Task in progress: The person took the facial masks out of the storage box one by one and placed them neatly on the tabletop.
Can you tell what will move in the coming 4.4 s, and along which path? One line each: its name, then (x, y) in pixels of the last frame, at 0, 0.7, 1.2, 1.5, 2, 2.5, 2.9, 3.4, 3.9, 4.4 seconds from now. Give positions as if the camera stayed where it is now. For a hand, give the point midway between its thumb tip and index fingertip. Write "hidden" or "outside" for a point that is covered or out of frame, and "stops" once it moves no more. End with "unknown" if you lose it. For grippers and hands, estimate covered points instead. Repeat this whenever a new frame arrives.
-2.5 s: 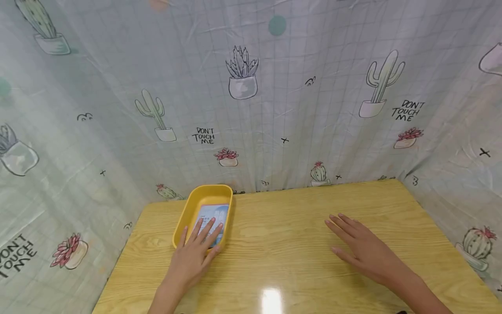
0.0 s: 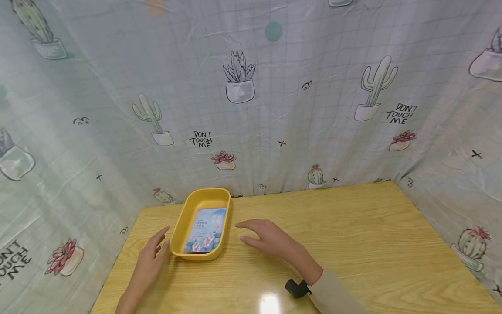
right hand: (236, 233) (215, 219) (202, 209) (201, 211) (207, 212) (211, 211) (206, 215) (203, 217) (200, 213) (194, 217)

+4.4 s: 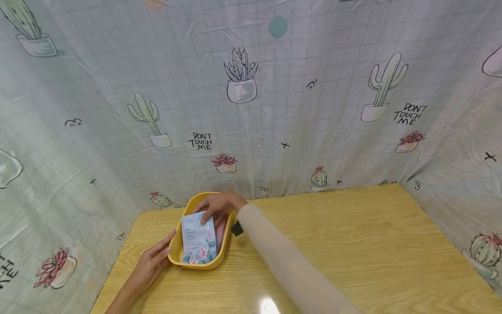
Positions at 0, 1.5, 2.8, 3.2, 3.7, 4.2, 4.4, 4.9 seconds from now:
blue floral facial mask packet: (198, 237) (214, 207) (269, 212) (274, 220) (269, 230) stops
right hand: (193, 222) (215, 192) (269, 195) (274, 205) (273, 213) stops

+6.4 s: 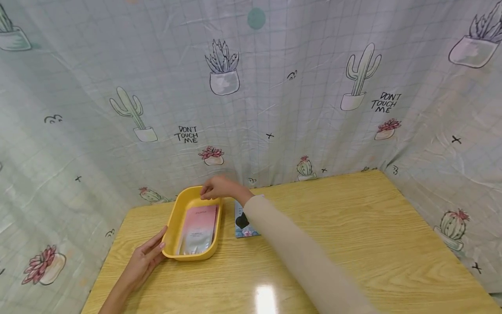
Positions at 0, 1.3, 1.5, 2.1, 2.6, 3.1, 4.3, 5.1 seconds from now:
pink and silver facial mask packet: (198, 229) (198, 231) (198, 230) (192, 228) (191, 226) (190, 225) (196, 207) (215, 188)
right hand: (199, 199) (193, 209) (192, 210) (190, 209) (188, 205) (192, 213) (203, 193) (225, 176)

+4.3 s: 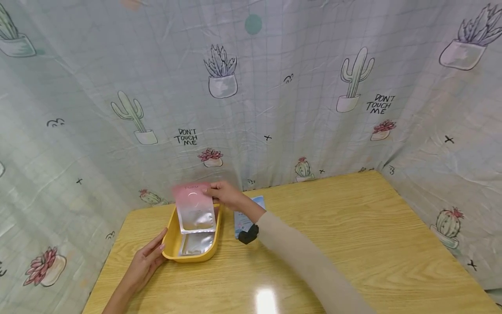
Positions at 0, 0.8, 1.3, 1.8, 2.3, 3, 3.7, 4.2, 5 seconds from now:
pink and silver facial mask packet: (195, 208) (215, 190) (237, 182) (255, 182) (277, 188) (287, 208) stops
right hand: (203, 194) (224, 177) (244, 170) (263, 170) (283, 176) (293, 196) (293, 199) (291, 196) (290, 194)

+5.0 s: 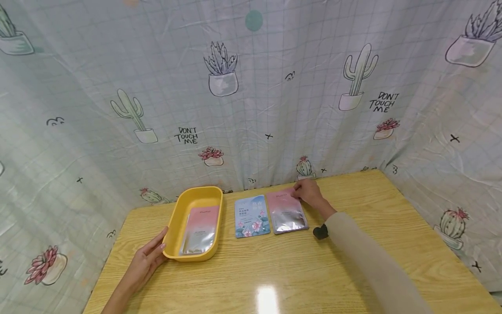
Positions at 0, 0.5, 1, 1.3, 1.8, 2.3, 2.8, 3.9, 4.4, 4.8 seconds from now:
pink and silver facial mask packet: (200, 230) (200, 230) (200, 230) (200, 230) (200, 230) (200, 230) (200, 230) (198, 231) (192, 227) (189, 226)
right hand: (291, 194) (293, 193) (267, 187) (239, 190) (204, 200) (193, 207) (193, 208) stops

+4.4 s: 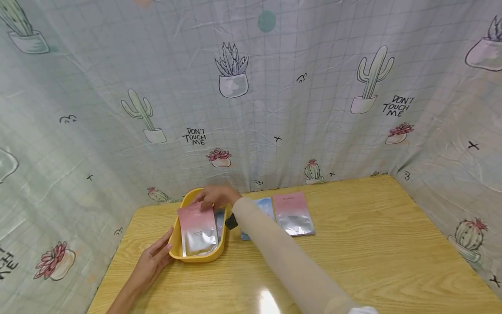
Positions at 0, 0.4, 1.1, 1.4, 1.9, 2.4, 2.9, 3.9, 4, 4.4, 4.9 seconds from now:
pink and silver facial mask packet: (198, 229) (195, 228) (196, 228) (195, 228) (192, 228) (192, 227) (195, 221) (237, 187) (245, 186) (267, 186) (292, 187)
right hand: (193, 210) (196, 210) (195, 210) (193, 210) (193, 212) (193, 212) (199, 205) (246, 172) (254, 172) (275, 171) (299, 171)

